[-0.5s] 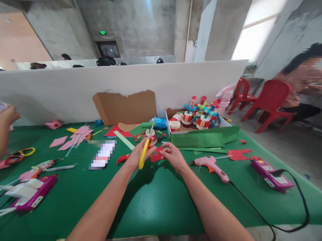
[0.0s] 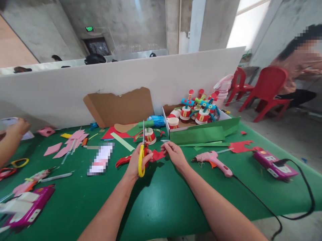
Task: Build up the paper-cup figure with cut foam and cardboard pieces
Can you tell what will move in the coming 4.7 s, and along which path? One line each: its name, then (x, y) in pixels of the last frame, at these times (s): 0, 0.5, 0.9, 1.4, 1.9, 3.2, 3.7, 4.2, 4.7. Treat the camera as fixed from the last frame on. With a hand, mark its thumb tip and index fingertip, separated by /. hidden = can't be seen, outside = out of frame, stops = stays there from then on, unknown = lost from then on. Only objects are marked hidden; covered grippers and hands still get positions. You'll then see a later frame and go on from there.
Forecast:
scissors with yellow and red handles: (142, 149) (146, 150) (143, 148) (140, 150) (151, 153) (159, 158) stops
small red paper cutout: (163, 152) (161, 153) (164, 153) (164, 151) (170, 139) stops
left hand: (156, 153)/(151, 144) (158, 155)/(153, 145) (156, 154)/(151, 145) (154, 151)/(149, 142) (154, 156)/(154, 147) (156, 161)/(158, 152) (156, 161)/(158, 152) (155, 162)/(157, 153) (154, 163)/(158, 154)
right hand: (161, 145)/(160, 149) (160, 148)/(159, 151) (164, 149)/(164, 149) (162, 146)/(162, 145) (170, 139)/(170, 140) (172, 139)/(172, 139) stops

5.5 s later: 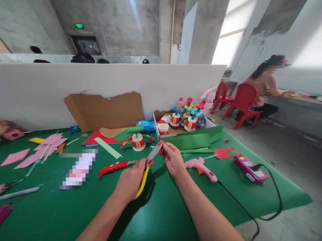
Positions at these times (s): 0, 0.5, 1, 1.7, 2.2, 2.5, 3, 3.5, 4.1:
left hand: (141, 171)/(146, 162) (141, 171)/(145, 162) (141, 172)/(146, 163) (142, 173)/(146, 165) (142, 172)/(145, 164) (141, 173)/(144, 165) (138, 175)/(143, 165) (137, 176)/(141, 167) (135, 177)/(141, 166)

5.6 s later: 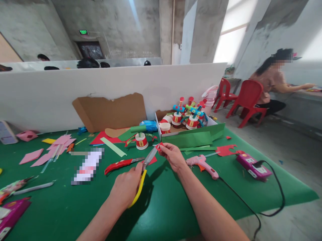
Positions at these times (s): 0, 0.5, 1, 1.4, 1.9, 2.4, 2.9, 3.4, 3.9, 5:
left hand: (136, 177)/(142, 167) (137, 176)/(142, 166) (135, 178)/(140, 168) (135, 179)/(140, 171) (135, 180)/(139, 173) (137, 180)/(141, 171) (138, 179)/(143, 169) (138, 179)/(143, 169) (137, 180)/(142, 170) (136, 182)/(140, 174)

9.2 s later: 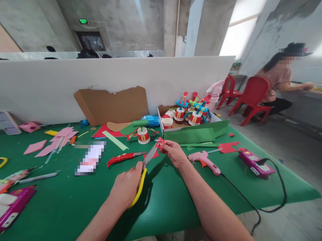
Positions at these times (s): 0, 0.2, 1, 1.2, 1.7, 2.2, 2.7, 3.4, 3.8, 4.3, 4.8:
scissors with yellow and red handles: (144, 167) (145, 166) (145, 167) (145, 167) (144, 167) (143, 168) (143, 168) (143, 173) (145, 187) stops
small red paper cutout: (160, 144) (161, 144) (160, 145) (160, 145) (160, 146) (160, 145) (161, 146) (169, 138) (165, 139) (151, 151) (151, 157)
thin curled red paper offcut: hidden hidden hidden hidden hidden hidden hidden (167, 153) (171, 174) stops
left hand: (136, 176)/(141, 169) (137, 176)/(141, 170) (138, 176)/(141, 170) (137, 177)/(141, 171) (136, 177)/(141, 171) (136, 177)/(140, 171) (136, 176)/(140, 170) (135, 178)/(142, 170) (139, 184)/(147, 176) (153, 149)/(150, 153) (150, 158)/(148, 161)
right hand: (159, 145)/(159, 145) (159, 145)/(158, 144) (158, 146)/(158, 147) (158, 146)/(158, 147) (158, 145)/(158, 145) (158, 145)/(158, 144) (158, 146)/(158, 146) (167, 137)/(169, 138) (166, 139)/(166, 140) (154, 147)/(153, 149) (150, 153)/(152, 156)

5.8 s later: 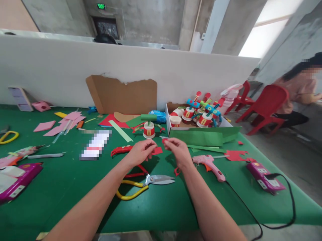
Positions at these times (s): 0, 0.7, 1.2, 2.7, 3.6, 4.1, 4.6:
scissors with yellow and red handles: (145, 181) (145, 181) (144, 183) (157, 151) stops
small red paper cutout: (165, 141) (177, 135) (169, 139) (175, 135) (173, 138) stops
thin curled red paper offcut: (177, 171) (184, 230) hidden hidden hidden hidden hidden
left hand: (157, 147)/(156, 152) (178, 216)/(180, 218) (164, 182)/(179, 182) (150, 157)/(152, 154) (151, 158)/(153, 155) stops
right hand: (164, 141)/(165, 142) (177, 135)/(178, 136) (168, 140)/(169, 141) (177, 135)/(177, 137) (173, 138)/(173, 138) stops

